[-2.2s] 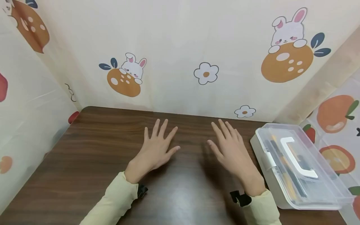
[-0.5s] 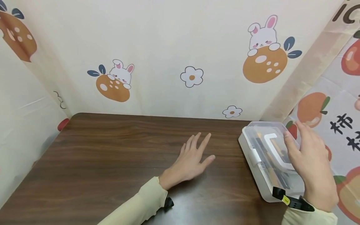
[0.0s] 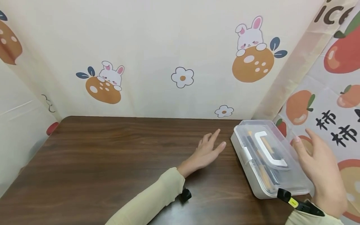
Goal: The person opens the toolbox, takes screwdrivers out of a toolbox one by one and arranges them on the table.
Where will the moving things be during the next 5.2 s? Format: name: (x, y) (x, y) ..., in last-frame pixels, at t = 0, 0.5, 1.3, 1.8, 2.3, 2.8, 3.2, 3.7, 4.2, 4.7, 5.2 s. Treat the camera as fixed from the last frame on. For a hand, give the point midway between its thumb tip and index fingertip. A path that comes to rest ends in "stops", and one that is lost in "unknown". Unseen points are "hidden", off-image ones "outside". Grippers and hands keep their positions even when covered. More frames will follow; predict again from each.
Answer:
clear-lidded white plastic toolbox: (270, 159) (270, 159) (271, 160) (269, 159) (263, 159) (250, 161) (237, 162) (219, 164) (204, 166) (187, 169) (177, 169)
left hand: (224, 135) (241, 127) (261, 131) (261, 136) (253, 136) (238, 137) (226, 138) (208, 139) (192, 141) (174, 145) (165, 143)
right hand: (306, 134) (303, 144) unknown

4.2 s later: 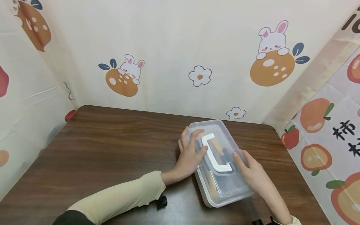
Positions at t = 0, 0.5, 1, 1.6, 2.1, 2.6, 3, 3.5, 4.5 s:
clear-lidded white plastic toolbox: (219, 164) (203, 165) (195, 165) (192, 163) stops
left hand: (206, 140) (189, 141) (181, 139) (174, 136) (168, 155) stops
right hand: (235, 152) (218, 153) (212, 156) (212, 158) stops

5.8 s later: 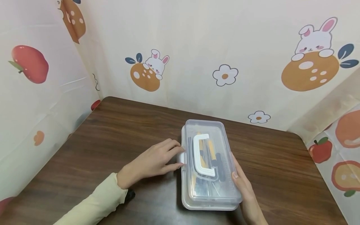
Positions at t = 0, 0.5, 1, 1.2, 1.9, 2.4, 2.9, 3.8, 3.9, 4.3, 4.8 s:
left hand: (184, 160) (182, 162) (176, 160) (173, 160) (175, 163) (178, 163) unknown
right hand: (233, 163) (233, 162) (233, 164) (233, 164) (233, 164) (233, 163) (232, 163) (227, 162) (220, 164) (185, 186) (190, 182)

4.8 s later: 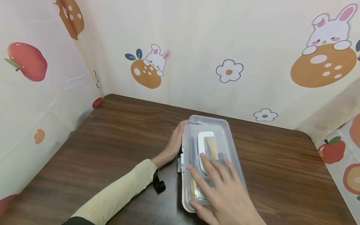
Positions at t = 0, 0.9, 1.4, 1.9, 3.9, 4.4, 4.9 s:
clear-lidded white plastic toolbox: (210, 166) (210, 168) (212, 168) (214, 169) (220, 168) stops
right hand: (190, 185) (225, 180) (241, 177) (293, 174) unknown

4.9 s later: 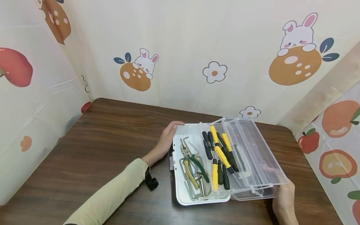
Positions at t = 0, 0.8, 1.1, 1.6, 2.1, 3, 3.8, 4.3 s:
yellow-handled screwdriver with black collar: (226, 162) (226, 162) (226, 162) (226, 162) (226, 162) (220, 164) (209, 149) (185, 131)
left hand: (180, 125) (179, 123) (179, 124) (180, 124) (209, 147) (214, 162) (198, 144) (174, 127)
right hand: (270, 168) (262, 171) stops

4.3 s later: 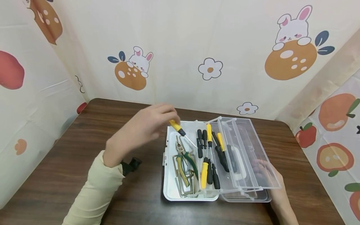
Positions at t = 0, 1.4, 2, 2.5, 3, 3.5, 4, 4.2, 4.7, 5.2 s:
yellow-handled screwdriver with black collar: (178, 129) (146, 128) (147, 128) (147, 126) (144, 127) stops
left hand: (169, 125) (142, 127) (142, 128) (142, 127) (144, 126) (157, 120) (177, 130) (186, 137) (206, 164) (208, 172)

